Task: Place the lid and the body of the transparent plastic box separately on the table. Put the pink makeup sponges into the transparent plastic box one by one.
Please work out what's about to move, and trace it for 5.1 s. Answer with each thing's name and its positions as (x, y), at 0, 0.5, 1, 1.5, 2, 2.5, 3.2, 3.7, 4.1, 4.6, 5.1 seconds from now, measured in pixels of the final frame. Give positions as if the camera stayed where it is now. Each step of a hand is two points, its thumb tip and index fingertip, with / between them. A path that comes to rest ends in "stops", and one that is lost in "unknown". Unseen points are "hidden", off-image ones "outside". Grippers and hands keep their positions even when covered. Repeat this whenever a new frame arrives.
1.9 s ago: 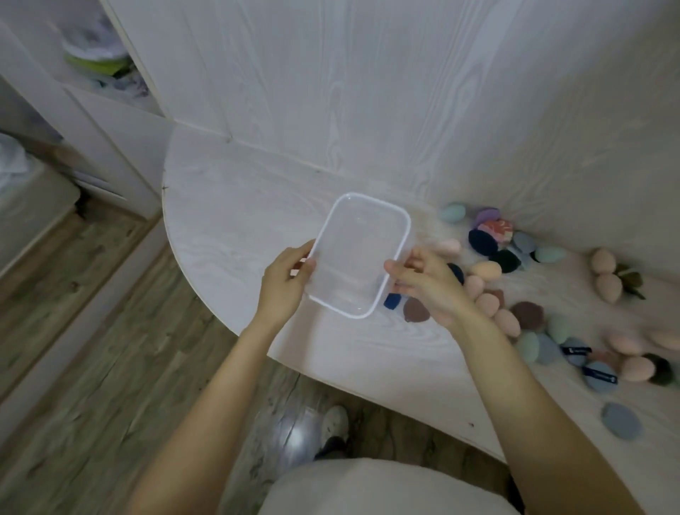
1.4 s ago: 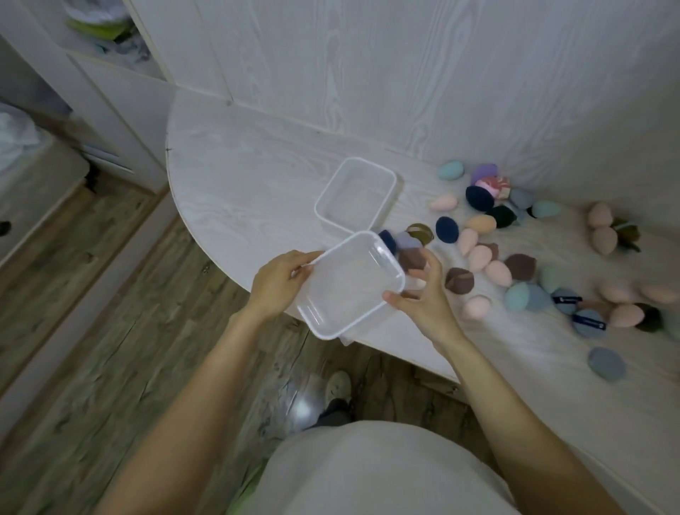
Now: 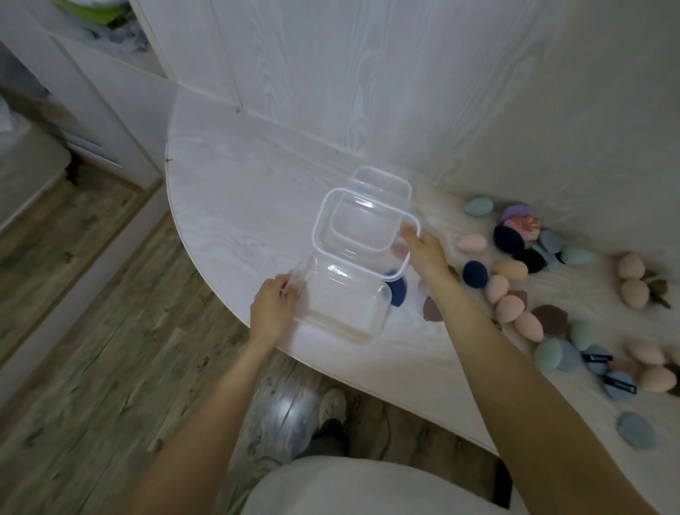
transparent plastic box body: (342, 299) (373, 272) (383, 272) stops
white-rimmed transparent box lid: (365, 234) (385, 207) stops
pink makeup sponge: (496, 288) (496, 288) (496, 288) (496, 288) (499, 293) (393, 271) (347, 306) hidden hidden hidden hidden
pink makeup sponge: (510, 308) (510, 308) (510, 308) (510, 308) (519, 302) (471, 281) (407, 284) (376, 292) (379, 293) (389, 305) hidden
pink makeup sponge: (507, 365) (507, 365) (507, 365) (507, 365) (507, 365) (507, 365) (507, 365) (507, 365) (507, 365) (501, 366) (397, 295)
left hand: (294, 282)/(294, 276) (335, 269)/(328, 268) (344, 283)/(325, 266) (456, 293)/(459, 276) (504, 288)/(513, 271) (397, 266)/(410, 251) (361, 308)/(357, 301) (350, 308)/(367, 281) (356, 305)/(374, 286) (386, 320)/(391, 295) (379, 323)/(377, 306)
right hand: (404, 222)/(397, 228) (423, 256)/(432, 234) (416, 284)/(416, 256) (513, 332)/(510, 327) (512, 321)/(525, 298) (480, 288)/(481, 277) (408, 290)/(415, 279) (386, 286)/(386, 279) (415, 290)/(413, 282) (499, 373)/(498, 355) (401, 294)/(399, 284)

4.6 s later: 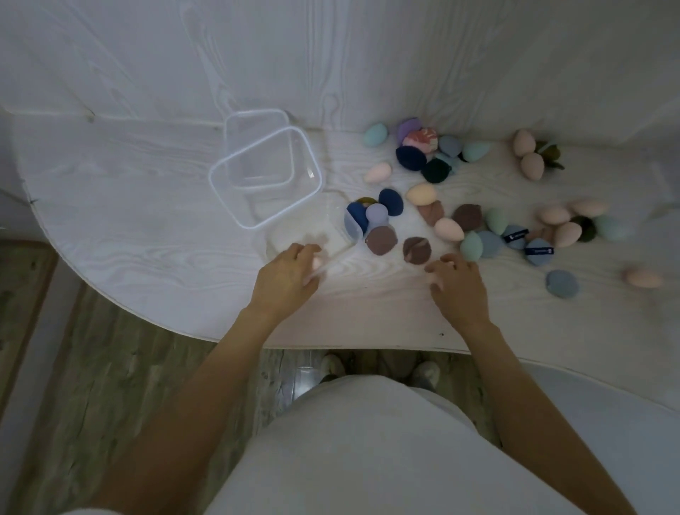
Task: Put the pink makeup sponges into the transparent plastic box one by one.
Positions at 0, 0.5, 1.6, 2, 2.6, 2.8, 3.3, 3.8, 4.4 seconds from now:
pink makeup sponge: (438, 276) (320, 249) (325, 255) (324, 253) (317, 246) stops
pink makeup sponge: (449, 229) (449, 229) (441, 228) (333, 231) (337, 241) stops
pink makeup sponge: (378, 172) (378, 172) (378, 172) (378, 172) (378, 172) (378, 172) (375, 172) (350, 192) (327, 220)
left hand: (318, 276)/(314, 252) (312, 282)/(304, 267) (314, 274)/(320, 250) (313, 274)/(321, 248) (304, 266)/(312, 241) (317, 271)/(313, 247) (333, 257)/(317, 241) (336, 256)/(329, 242) (325, 256)/(322, 239)
right hand: (436, 283)/(431, 268) (322, 247)/(318, 238) (444, 238)/(453, 222) (342, 234)/(330, 218) (330, 233)/(349, 234) (335, 231)/(335, 222) (380, 169)/(368, 163) (351, 194)/(344, 177) (346, 217)/(341, 217)

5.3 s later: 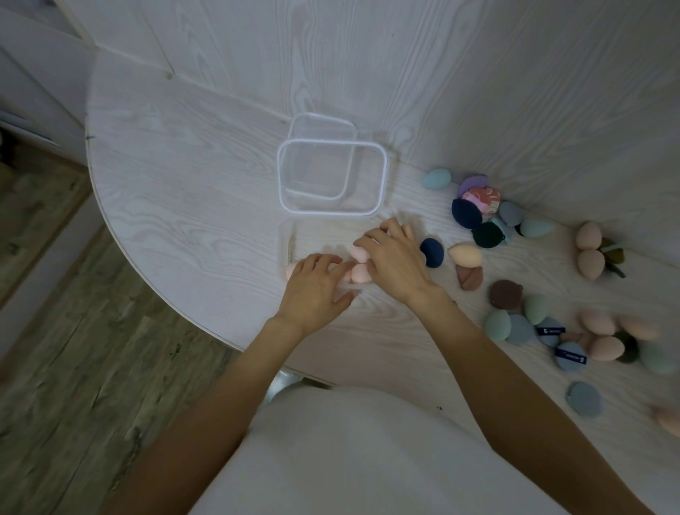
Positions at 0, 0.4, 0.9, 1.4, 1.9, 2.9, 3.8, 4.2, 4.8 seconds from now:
peach makeup sponge: (465, 255) (470, 258) (476, 262) (551, 293) (443, 262) (302, 250) hidden hidden (339, 254)
pink makeup sponge: (606, 348) (606, 348) (606, 348) (597, 350) (528, 315) (352, 239) (318, 250) (322, 247) (356, 255)
left hand: (354, 294)/(352, 262) (413, 263)/(416, 243) (475, 264)/(481, 249) (545, 308)/(560, 285) (452, 278)/(447, 252) (299, 256)/(308, 237) (300, 261)/(304, 242) (315, 244)/(316, 232) (576, 284)/(588, 272)
right hand: (376, 258)/(362, 247) (453, 264)/(444, 258) (544, 334)/(539, 313) (603, 358)/(608, 338) (526, 320)/(538, 308) (355, 248)/(356, 230) (328, 247)/(320, 236) (343, 245)/(333, 233) (627, 346)/(621, 327)

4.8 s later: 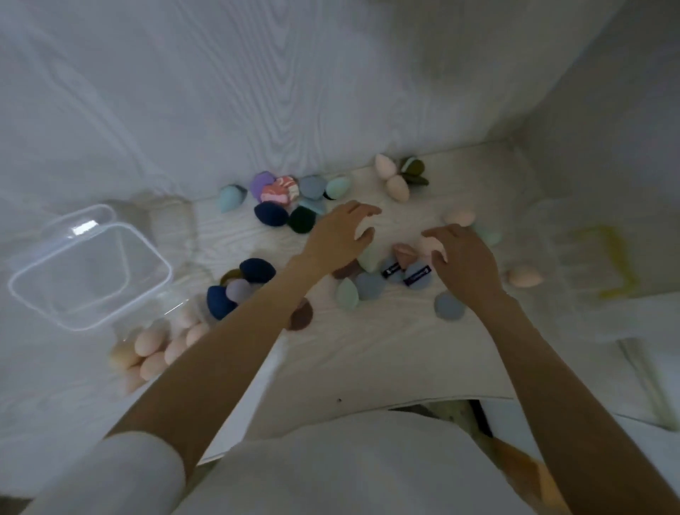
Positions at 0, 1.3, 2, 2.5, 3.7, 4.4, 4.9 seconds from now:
pink makeup sponge: (397, 188) (147, 336) (169, 323) (176, 332) hidden (184, 336) (181, 339)
pink makeup sponge: (430, 246) (266, 302) (193, 294) (163, 304) (182, 316) (198, 324) (190, 309)
left hand: (370, 228)/(376, 210) (156, 345)/(132, 336) (164, 331)/(151, 321) (178, 334)/(173, 328) (205, 373)/(189, 329) (187, 361)/(180, 321) (227, 310)/(229, 296)
right hand: (439, 251)/(429, 236) (265, 315)/(251, 293) (184, 306)/(182, 275) (153, 310)/(161, 295) (196, 307)/(195, 313) (197, 314)/(182, 316) (275, 289)/(265, 281)

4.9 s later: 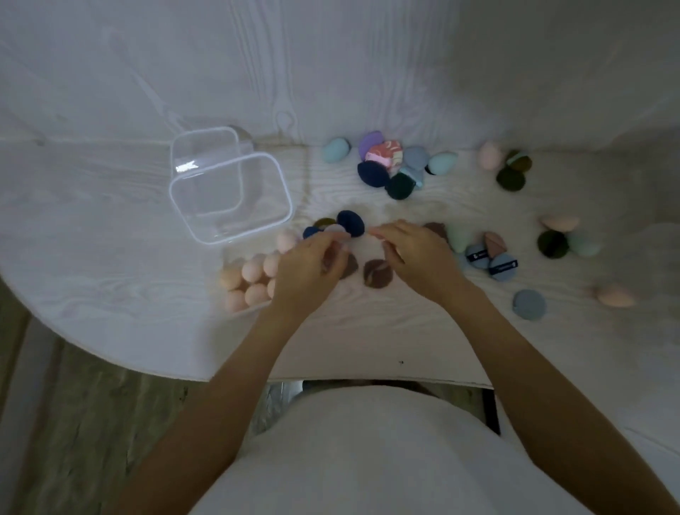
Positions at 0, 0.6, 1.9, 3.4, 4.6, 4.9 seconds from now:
pink makeup sponge: (490, 156) (490, 156) (252, 246) (257, 258) (257, 255) (240, 255)
pink makeup sponge: (560, 221) (564, 221) (325, 241) (263, 249) (271, 250) (271, 250)
left hand: (342, 246)/(343, 235) (497, 180)/(498, 159) (254, 255)/(253, 237) (253, 263)/(251, 246) (239, 253)/(246, 239) (375, 257)/(380, 243)
right hand: (385, 239)/(373, 230) (563, 231)/(567, 207) (323, 249)/(332, 233) (273, 250)/(271, 254) (285, 243)/(278, 235) (420, 265)/(415, 260)

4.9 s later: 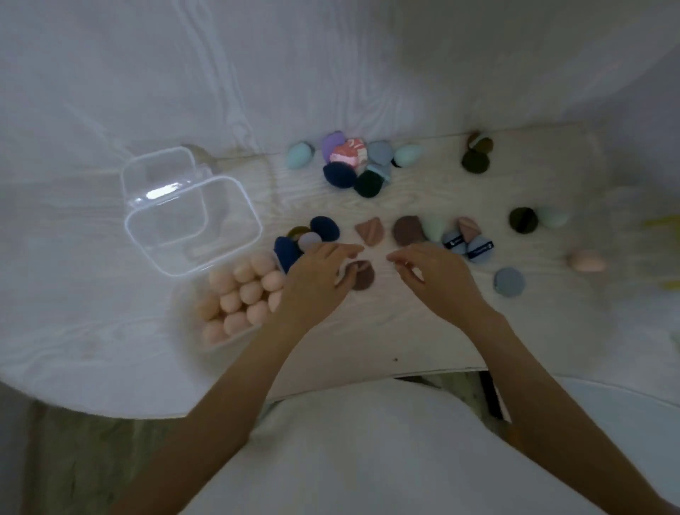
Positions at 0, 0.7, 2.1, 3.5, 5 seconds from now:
transparent plastic box body: (240, 299) (240, 299) (240, 299) (240, 299) (235, 268)
white-rimmed transparent box lid: (193, 225) (193, 225) (193, 225) (208, 231) (236, 263)
pink makeup sponge: (585, 260) hidden (198, 292) (214, 265) (214, 265)
left hand: (353, 264)/(356, 249) (472, 300)/(474, 273) (230, 342)/(200, 309) (103, 248)/(134, 246) (155, 229)/(150, 237)
right hand: (399, 265)/(393, 260) (597, 288)/(592, 267) (205, 294)/(208, 292) (257, 177)/(243, 174) (251, 250)/(262, 225)

